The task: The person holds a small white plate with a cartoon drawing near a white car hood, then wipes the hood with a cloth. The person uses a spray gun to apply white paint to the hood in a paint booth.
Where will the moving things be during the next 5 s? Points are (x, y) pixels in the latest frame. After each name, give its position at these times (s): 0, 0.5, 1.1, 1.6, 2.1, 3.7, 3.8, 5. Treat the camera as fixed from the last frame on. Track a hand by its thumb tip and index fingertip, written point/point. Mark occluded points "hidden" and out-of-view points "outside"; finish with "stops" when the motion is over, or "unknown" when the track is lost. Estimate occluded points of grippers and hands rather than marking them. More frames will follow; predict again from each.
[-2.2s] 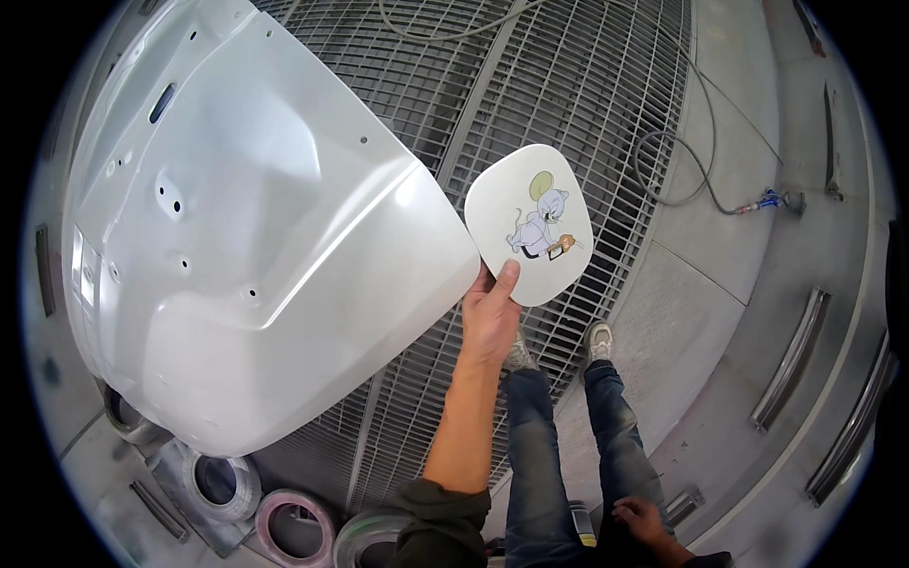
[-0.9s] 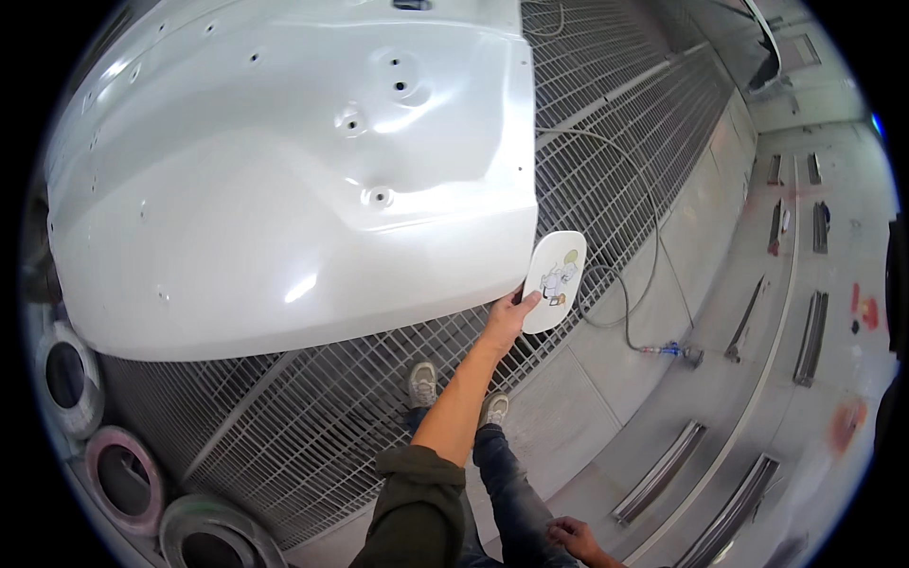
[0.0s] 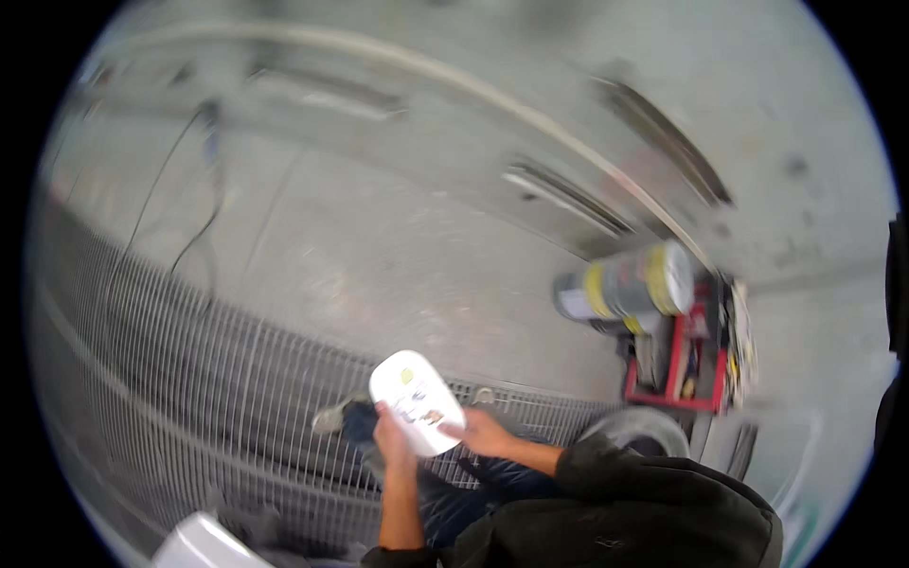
small white plate with cartoon drawing: (416, 403) (628, 372) (712, 353) (737, 318) (730, 319) hidden hidden hidden
left hand: (376, 398)/(395, 395) (611, 361)/(605, 332) (686, 389)/(682, 382) (679, 349)/(667, 351) (709, 347)/(702, 349) (648, 276)/(635, 277) (642, 267)/(628, 269) (226, 134)/(232, 136)
right hand: (440, 424)/(438, 416) (641, 375)/(614, 389) (711, 370)/(701, 367) (733, 324)/(727, 324) (726, 334)/(722, 334) (672, 255)/(655, 253) (665, 247)/(648, 245) (251, 135)/(263, 136)

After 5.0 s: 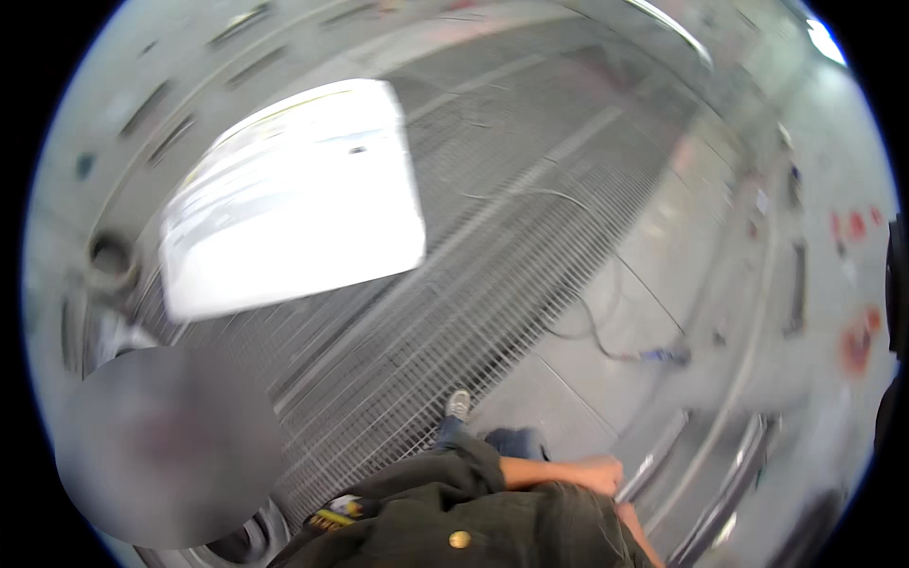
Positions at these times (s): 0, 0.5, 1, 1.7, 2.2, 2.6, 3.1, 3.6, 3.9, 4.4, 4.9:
pale yellow cloth: hidden (734, 330) (736, 266) (684, 301) (652, 325) (642, 303) (664, 262) (669, 141) (614, 70) (548, 2) outside
blue spray gun with gray cup: (665, 355) (665, 355) (665, 355) (665, 355) (665, 355) (662, 351) (685, 303) (684, 151) (620, 75) (570, 7) outside
long gray air hose: (589, 216) (589, 216) (589, 216) (589, 216) (589, 216) (589, 216) (625, 206) (574, 119) (544, 92) (470, 60) (446, 44)
left hand: (604, 494)/(605, 490) (696, 349)/(698, 357) (706, 277)/(708, 290) (671, 304)/(654, 306) (641, 331)/(636, 332) (632, 308)/(628, 313) (651, 285)/(645, 279) (663, 170)/(668, 177) (612, 92)/(621, 103) (532, 11)/(553, 18) outside
right hand: (591, 516)/(591, 515) (713, 366)/(709, 368) (717, 293)/(714, 294) (678, 323)/(673, 322) (654, 341)/(650, 342) (651, 351)/(651, 354) (672, 306)/(672, 308) (678, 166)/(672, 170) (626, 96)/(611, 99) (566, 25)/(563, 27) outside

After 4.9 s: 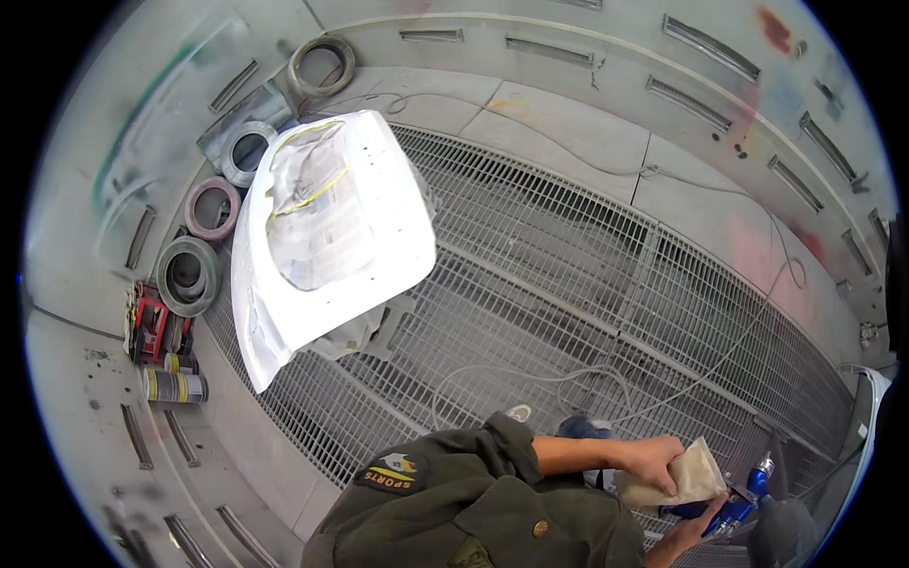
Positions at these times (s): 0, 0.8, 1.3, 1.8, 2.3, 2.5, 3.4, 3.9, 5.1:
pale yellow cloth: (687, 474) (843, 299) (825, 214) (848, 194) (836, 233) (827, 217) (824, 184) (858, 256) (867, 328)
blue spray gun with gray cup: (750, 506) (873, 310) hidden hidden (872, 242) (848, 206) (829, 134) (844, 174) (841, 200)
long gray air hose: (476, 369) (536, 357) (791, 333) (811, 292) (794, 263) (727, 252) (784, 225) (788, 216) (754, 239)
left hand: (668, 495)/(676, 480) (841, 309)/(842, 309) (826, 211)/(824, 215) (848, 190)/(847, 195) (837, 228)/(834, 236) (829, 220)/(825, 225) (829, 183)/(822, 182) (862, 255)/(856, 262) (863, 319)/(863, 323)
right hand: (722, 494)/(726, 491) (865, 307)/(864, 313) (885, 291)/(886, 295) unknown

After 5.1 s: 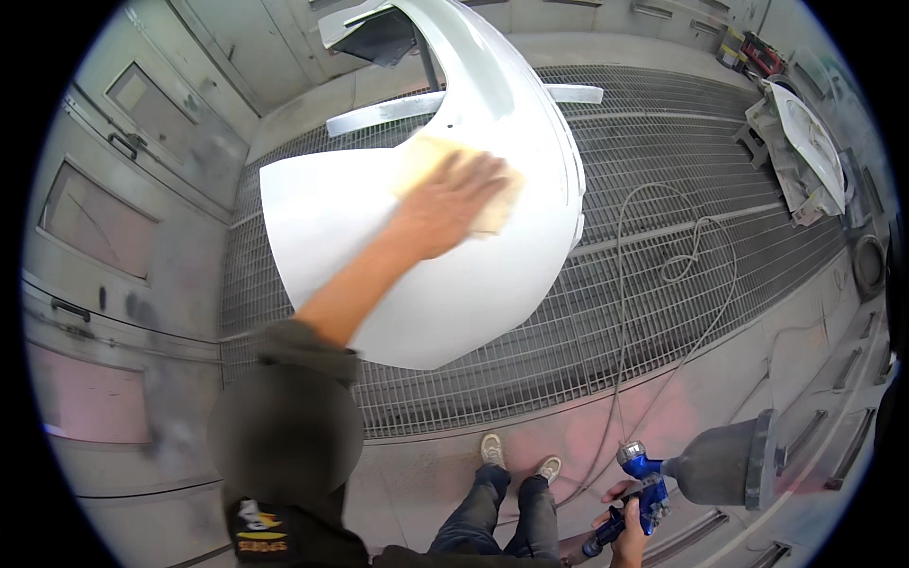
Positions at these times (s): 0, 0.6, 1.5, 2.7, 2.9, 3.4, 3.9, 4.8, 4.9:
pale yellow cloth: (457, 182) (518, 251) (505, 281) (463, 336) (434, 334) (405, 331) (410, 341) (493, 168) (546, 170)
blue spray gun with gray cup: (662, 480) (647, 438) (634, 405) (639, 396) (637, 391) (633, 398) (611, 405) (723, 370) (739, 338)
long gray air hose: (614, 405) (600, 374) (618, 333) (596, 335) (593, 332) (589, 337) (597, 327) (670, 267) (672, 255)
left hand: (472, 207)/(502, 176) (541, 267)/(558, 241) (521, 291)/(539, 274) (476, 345)/(484, 327) (450, 341)/(450, 322) (426, 332)/(419, 314) (421, 343)/(430, 328) (543, 188)/(539, 137) (575, 194)/(579, 152)
right hand: (635, 500)/(628, 487) (623, 453)/(613, 444) (613, 410)/(611, 406) (613, 404)/(610, 400) (614, 402)/(611, 399) (610, 403)/(607, 398) (585, 415)/(583, 412) (704, 402)/(689, 387) (729, 367)/(708, 356)

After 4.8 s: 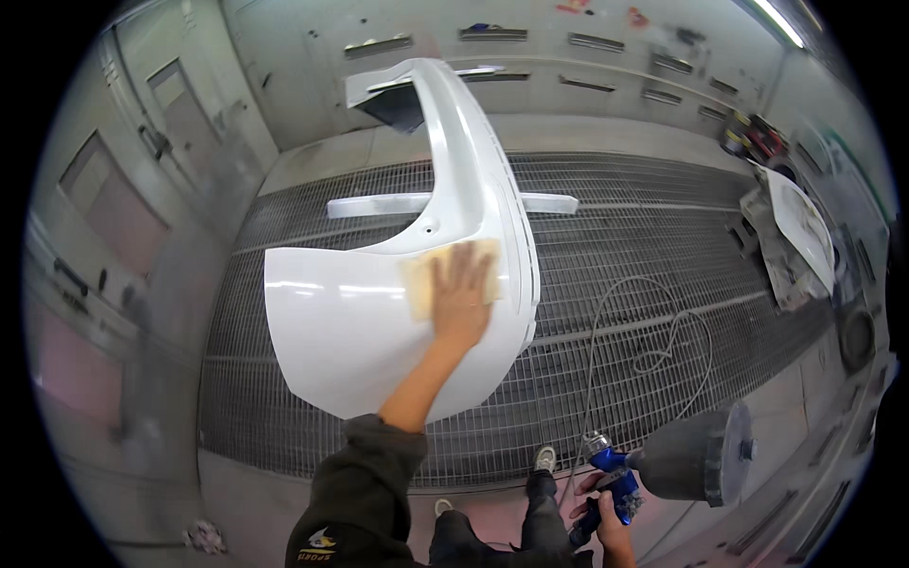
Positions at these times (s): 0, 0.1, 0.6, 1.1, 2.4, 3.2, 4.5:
pale yellow cloth: (449, 278) (498, 281) (315, 379) (326, 504) outside (306, 545) (305, 533)
blue spray gun with gray cup: (628, 469) (650, 442) (678, 375) (293, 418) hidden (502, 530) (520, 543)
long gray air hose: (589, 376) (594, 366) (588, 356) (409, 491) outside outside (359, 564)
left hand: (490, 298)/(490, 257) (521, 304)/(529, 268) (327, 402)/(349, 377) (323, 514)/(324, 510) outside (330, 544)/(331, 538) (326, 527)/(331, 520)
right hand: (602, 494)/(595, 479) (632, 466)/(619, 455) (667, 398)/(648, 394) (289, 457)/(294, 442) outside/(773, 524) (464, 548)/(468, 527) (483, 557)/(493, 534)

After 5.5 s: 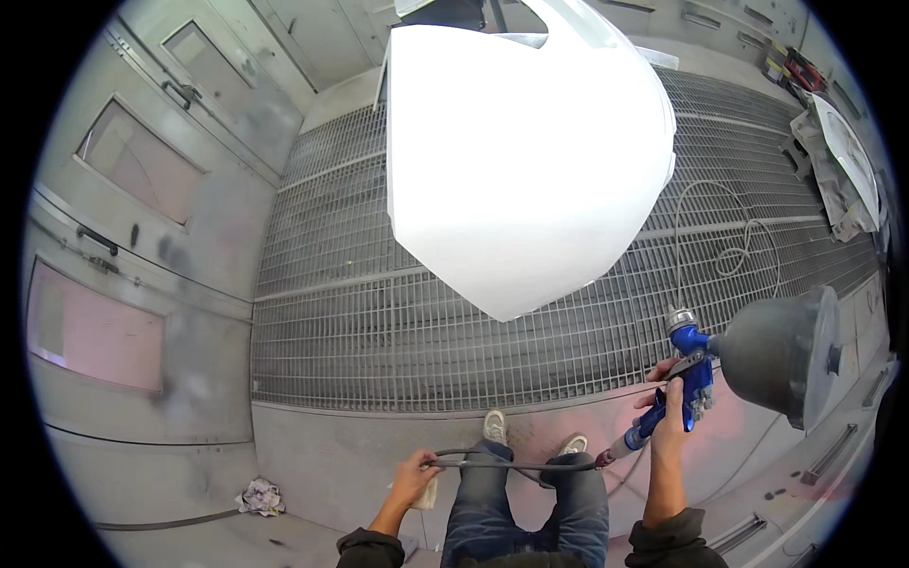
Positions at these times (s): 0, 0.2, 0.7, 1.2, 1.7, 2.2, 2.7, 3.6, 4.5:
pale yellow cloth: (425, 491) (418, 496) (425, 493) (415, 504) (444, 482) (425, 500) (488, 503) hidden hidden
blue spray gun with gray cup: (704, 355) (665, 375) (707, 354) (555, 347) (723, 291) (613, 272) (776, 172) (658, 1) (793, 86)
long gray air hose: (511, 466) (504, 475) (517, 470) (487, 490) (539, 453) (515, 499) (630, 479) (729, 427) (842, 263)
left hand: (441, 469)/(434, 460) (434, 472)/(426, 464) (441, 469)/(435, 460) (429, 482)/(426, 474) (462, 458)/(455, 449) (443, 475)/(441, 466) (512, 475)/(510, 463) (542, 448)/(546, 437) (766, 326)/(759, 315)
right hand: (674, 381)/(665, 365) (643, 405)/(634, 376) (684, 380)/(669, 366) (540, 388)/(530, 373) (699, 315)/(693, 319) (592, 338)/(585, 335) (770, 213)/(764, 226) (672, 37)/(682, 51) (804, 113)/(794, 111)

